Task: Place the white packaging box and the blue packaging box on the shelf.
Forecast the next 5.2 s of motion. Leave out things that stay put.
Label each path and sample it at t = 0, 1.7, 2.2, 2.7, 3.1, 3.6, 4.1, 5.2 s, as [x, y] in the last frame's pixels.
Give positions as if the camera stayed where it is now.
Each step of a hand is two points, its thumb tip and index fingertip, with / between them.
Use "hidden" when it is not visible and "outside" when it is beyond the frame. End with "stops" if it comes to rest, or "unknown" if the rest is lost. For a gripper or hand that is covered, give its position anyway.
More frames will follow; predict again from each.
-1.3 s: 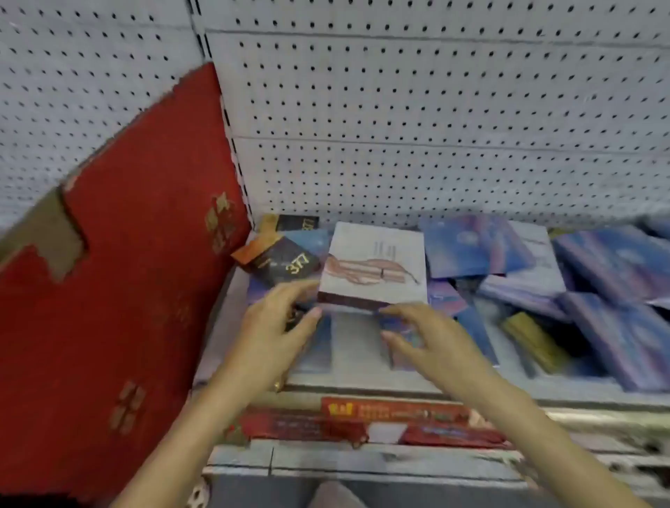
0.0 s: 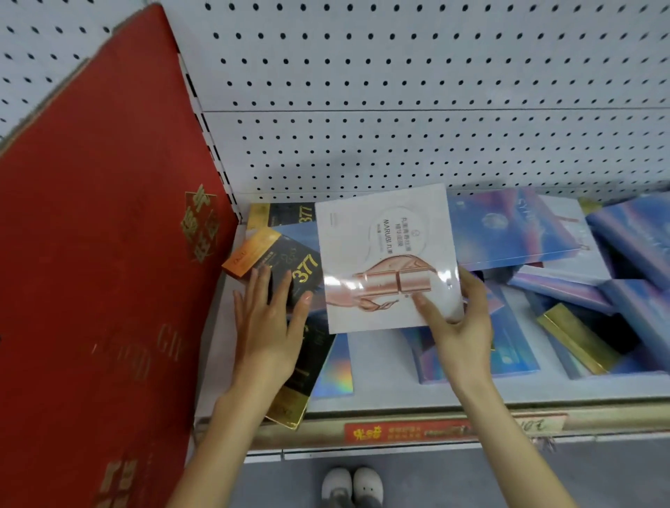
white MARUBI box with rose-gold bottle picture: [388, 259] [433, 291] [466, 337] outside outside hidden outside outside
blue holographic SYRINX box: [510, 228] [505, 228] [640, 303] outside outside hidden outside outside
left hand: [306, 294]/[289, 263] [390, 318]/[378, 315] [409, 363]/[410, 357] outside outside unknown
right hand: [418, 293]/[450, 265] [526, 241]/[559, 211] outside unknown

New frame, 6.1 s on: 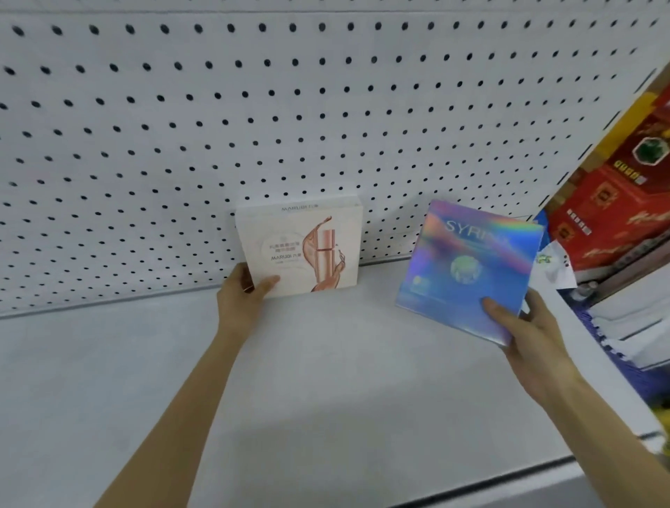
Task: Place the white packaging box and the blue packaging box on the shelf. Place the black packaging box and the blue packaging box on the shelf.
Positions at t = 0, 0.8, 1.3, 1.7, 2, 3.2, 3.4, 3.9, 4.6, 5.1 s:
white MARUBI box with rose-gold bottle picture: [301, 247] [319, 252] [299, 255] [298, 252] [289, 256] [260, 263] [258, 263] [257, 265] [257, 265] hidden
blue holographic SYRINX box: [469, 271] [444, 246] [431, 237] [428, 237] [422, 240] [398, 245] [395, 246] [391, 245] hidden hidden
left hand: [275, 276]/[263, 269] [320, 255]/[286, 227] [283, 252]/[251, 260] [285, 250]/[256, 257] [271, 259]/[248, 266] [240, 265]/[215, 274] [238, 265]/[215, 275] [240, 274]/[179, 277] outside unknown
right hand: [488, 302]/[494, 280] [464, 270]/[469, 246] [449, 256]/[454, 243] [451, 249]/[452, 247] [445, 250]/[444, 246] [422, 253]/[420, 253] [419, 253]/[417, 253] [417, 262]/[431, 254] outside outside

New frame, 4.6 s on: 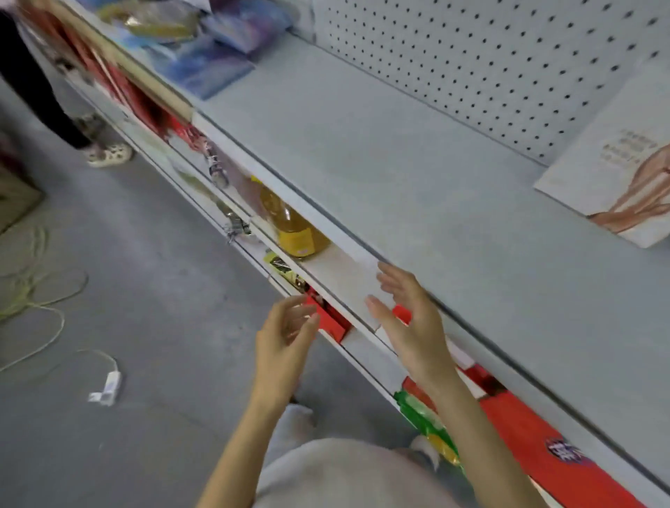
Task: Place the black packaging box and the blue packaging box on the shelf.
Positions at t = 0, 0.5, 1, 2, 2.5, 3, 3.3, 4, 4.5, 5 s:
left hand: [315, 319]/[313, 301] [44, 266]/[34, 250] outside outside outside outside outside outside outside outside
right hand: [366, 301]/[375, 265] [123, 241]/[122, 215] [32, 121]/[28, 84] outside outside outside outside outside outside outside

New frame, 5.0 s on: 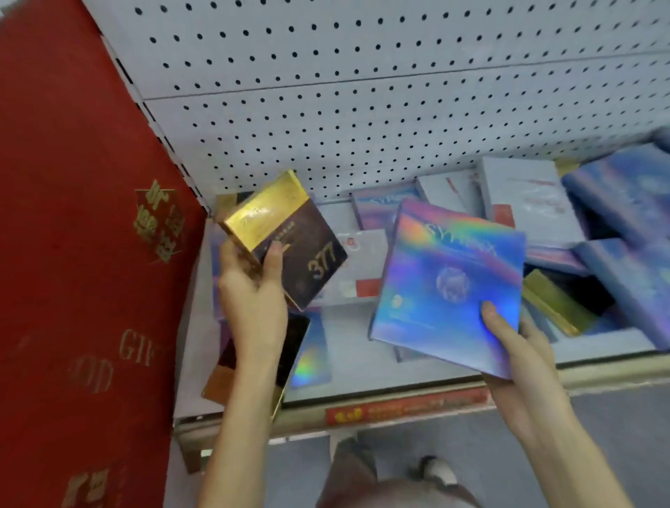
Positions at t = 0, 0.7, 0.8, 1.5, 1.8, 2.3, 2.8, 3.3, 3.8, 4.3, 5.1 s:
blue holographic SYRINX box: [450, 286] outside outside outside outside outside outside outside outside outside outside
black and gold 377 box: [285, 239] outside outside outside outside outside outside outside stops
left hand: [278, 240]/[262, 229] outside outside outside outside outside outside outside outside outside outside
right hand: [480, 309]/[473, 289] outside outside outside outside outside outside outside outside outside outside

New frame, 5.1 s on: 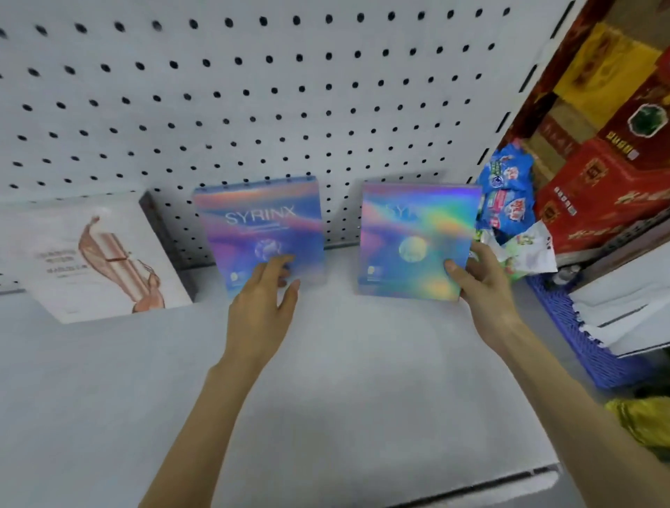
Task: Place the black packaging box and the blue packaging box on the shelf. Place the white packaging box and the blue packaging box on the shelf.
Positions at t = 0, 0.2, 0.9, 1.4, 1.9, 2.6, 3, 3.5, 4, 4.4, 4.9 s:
blue holographic SYRINX box: [417, 242] [418, 233] [401, 217] [330, 256] stops
left hand: [293, 283]/[291, 258] [290, 278]/[289, 258] [289, 275]/[290, 259] [283, 308]/[255, 257] outside unknown
right hand: [443, 263]/[453, 243] [444, 253]/[448, 233] [427, 224]/[426, 220] [418, 292]/[438, 270] outside unknown

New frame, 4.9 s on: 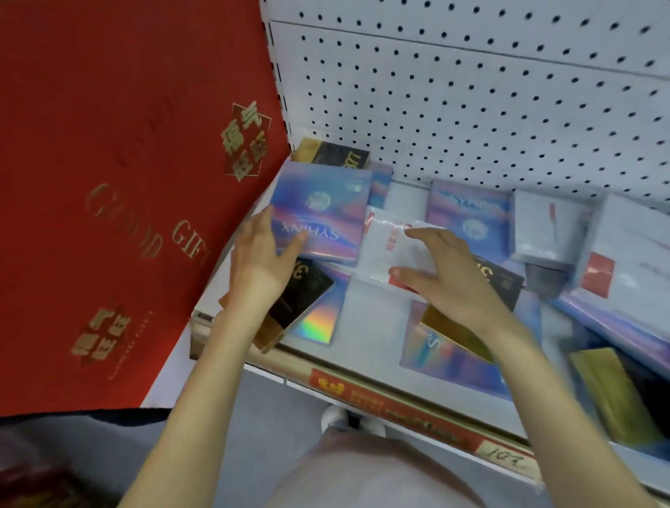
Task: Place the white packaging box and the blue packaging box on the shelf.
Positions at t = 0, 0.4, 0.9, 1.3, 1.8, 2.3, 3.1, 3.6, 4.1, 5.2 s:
blue holographic SYRINX box: [319, 211] [319, 211] [290, 156] [365, 221] outside hidden hidden hidden hidden outside
white box with red label: [394, 251] [397, 252] [407, 216] [612, 271] outside hidden hidden hidden hidden outside
left hand: [302, 232]/[271, 204] [310, 228]/[282, 200] [244, 157]/[237, 143] [336, 167]/[343, 168] outside unknown
right hand: [390, 269]/[403, 228] [389, 273]/[418, 214] [417, 206]/[443, 178] outside unknown

